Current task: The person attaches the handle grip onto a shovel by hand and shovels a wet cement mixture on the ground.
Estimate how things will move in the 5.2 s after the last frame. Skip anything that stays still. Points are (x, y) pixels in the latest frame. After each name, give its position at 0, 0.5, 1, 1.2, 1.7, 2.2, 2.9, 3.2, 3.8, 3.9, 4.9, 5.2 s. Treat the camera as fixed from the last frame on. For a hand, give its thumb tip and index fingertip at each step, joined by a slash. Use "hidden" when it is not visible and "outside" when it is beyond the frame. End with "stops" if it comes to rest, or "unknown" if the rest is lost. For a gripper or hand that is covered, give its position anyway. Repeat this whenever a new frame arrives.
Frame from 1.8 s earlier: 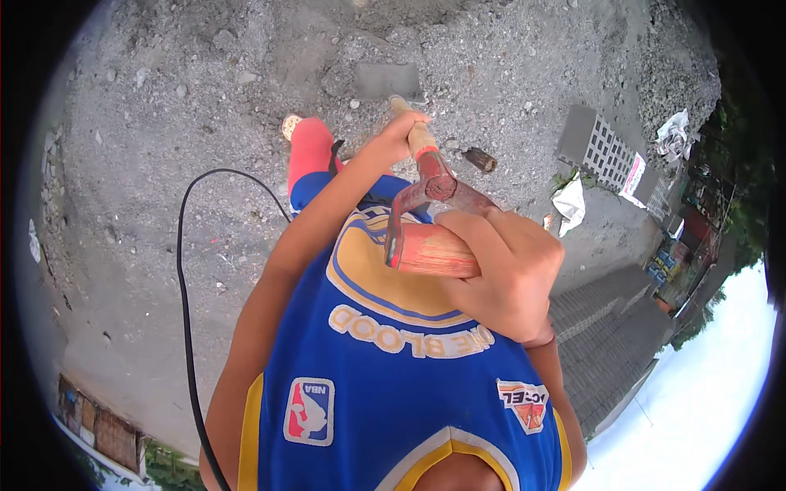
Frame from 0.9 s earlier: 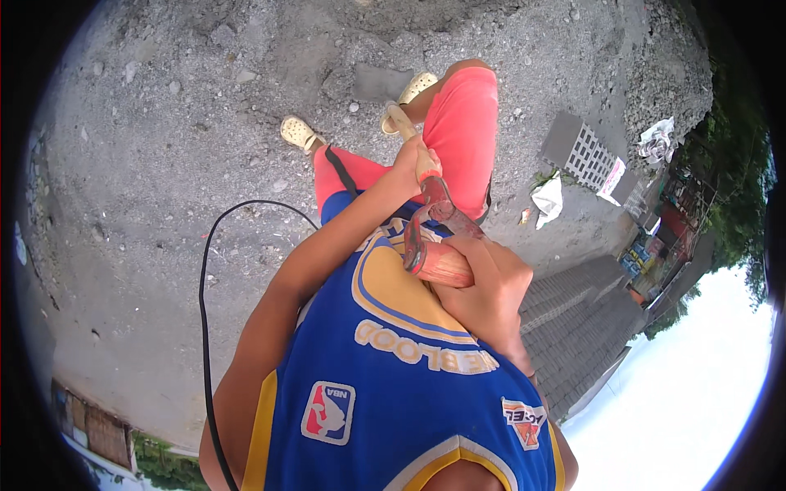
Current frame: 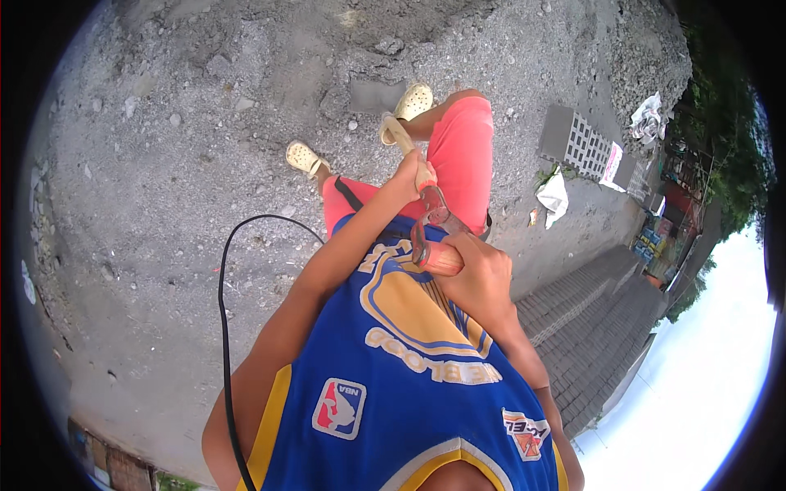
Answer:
wooden shovel with red D-grip: (411, 155) (406, 135) (390, 100) (391, 106) (397, 114) (396, 114) (390, 117) (390, 123) (388, 124) (388, 124) (383, 134) (386, 138)
left hand: (418, 147)/(427, 159) (402, 120)/(406, 133) (388, 110)/(390, 120) (398, 120)/(398, 131) (377, 152)/(380, 147) (362, 155)/(367, 150) (359, 144)/(362, 133) (365, 152)/(367, 144) (364, 158)/(367, 153) (365, 158)/(368, 154) (366, 175)/(369, 172) (370, 186)/(366, 185)
right hand: (434, 259)/(448, 244) (403, 212)/(411, 204) (377, 193)/(383, 184) (386, 190)/(392, 183) (378, 185)/(386, 184) (367, 183)/(375, 180) (363, 181)/(373, 173) (367, 187)/(376, 181) (366, 192)/(369, 183) (368, 192)/(372, 182) (364, 208)/(373, 203) (368, 218)/(374, 214)

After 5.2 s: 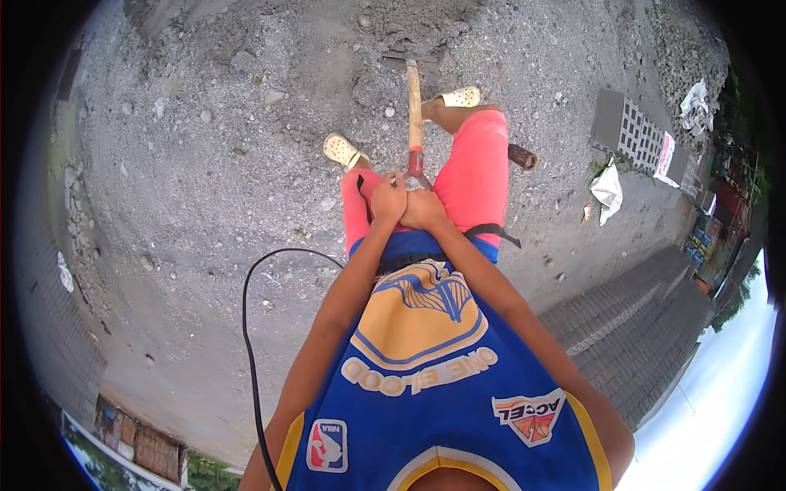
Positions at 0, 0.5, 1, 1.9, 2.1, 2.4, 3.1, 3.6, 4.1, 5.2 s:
wooden shovel with red D-grip: (415, 123) (449, 118) (444, 124) (412, 136) (413, 130) (413, 104) (389, 117) (374, 102) outside outside
left hand: (400, 175)/(397, 174) (445, 172)/(430, 166) (440, 154)/(421, 167) (416, 106)/(410, 110) (414, 98)/(408, 105) (413, 72)/(408, 83) (408, 89)/(403, 90) (399, 73)/(393, 73) outside outside
right hand: (398, 210)/(406, 207) (449, 202)/(470, 180) (445, 196)/(451, 200) (422, 225)/(421, 228) (422, 219)/(420, 222) (420, 208)/(415, 210) (396, 246)/(391, 252) (361, 234)/(356, 237) (419, 136)/(420, 138) (542, 4)/(541, 7)

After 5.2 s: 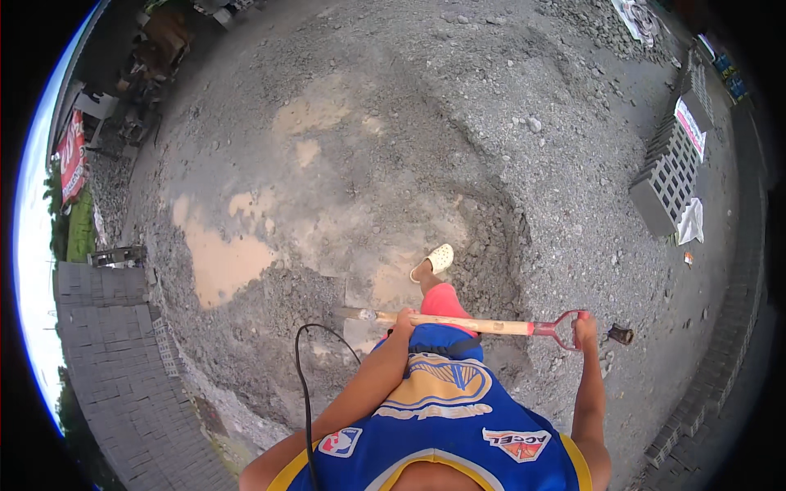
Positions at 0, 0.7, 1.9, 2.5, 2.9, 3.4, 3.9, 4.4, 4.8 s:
wooden shovel with red D-grip: (452, 323) (451, 284) (390, 64) (305, 70) (370, 119) (390, 135) (401, 167) (404, 186) (399, 200)
left hand: (408, 306)/(408, 310) (448, 243)/(444, 246) (374, 42)/(378, 45) (300, 73)/(304, 78) (377, 133)/(374, 135) (404, 144)/(402, 143) (417, 174)/(417, 178) (422, 202)/(418, 206) (411, 208)/(409, 217)
right hand: (575, 327)/(576, 328) (506, 413)/(506, 415) (466, 167)/(466, 165) (337, 77)/(342, 73) (387, 111)/(396, 110) (363, 138)/(377, 142) (363, 198)/(373, 212) (354, 237)/(368, 245) (358, 235)/(379, 241)

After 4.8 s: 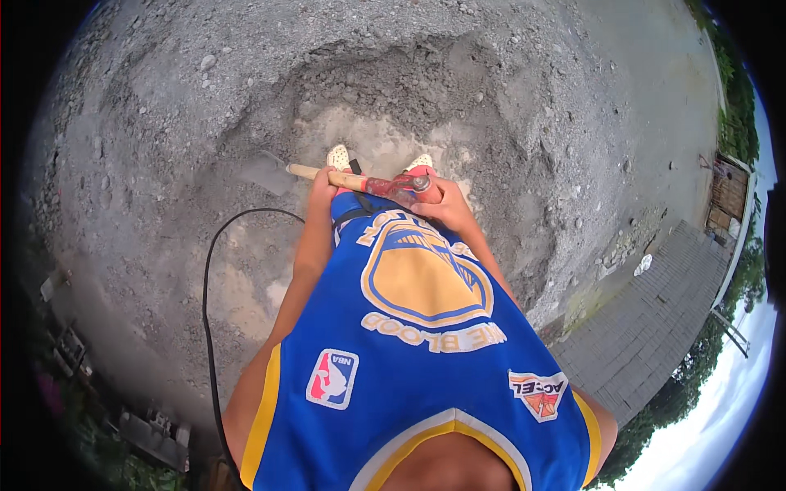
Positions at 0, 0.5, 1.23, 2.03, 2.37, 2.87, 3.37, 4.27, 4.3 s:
wooden shovel with red D-grip: (340, 179) (413, 151) (533, 178) (292, 168) (239, 295) (476, 96) (529, 98) (294, 270) (298, 268)
left hand: (333, 168)/(341, 168) (359, 137)/(366, 141) (522, 153)/(523, 158) (271, 196)/(277, 191) (209, 330)/(209, 324) (447, 84)/(450, 89) (514, 80)/(519, 85) (256, 305)/(256, 299) (257, 302)/(257, 296)
right hand: (417, 208)/(414, 186) (524, 180)/(518, 173) (601, 243)/(601, 245) (414, 98)/(408, 97) (327, 240)/(319, 231) (580, 93)/(580, 93) (638, 118)/(638, 120) (381, 244)/(373, 235) (395, 224)/(389, 215)

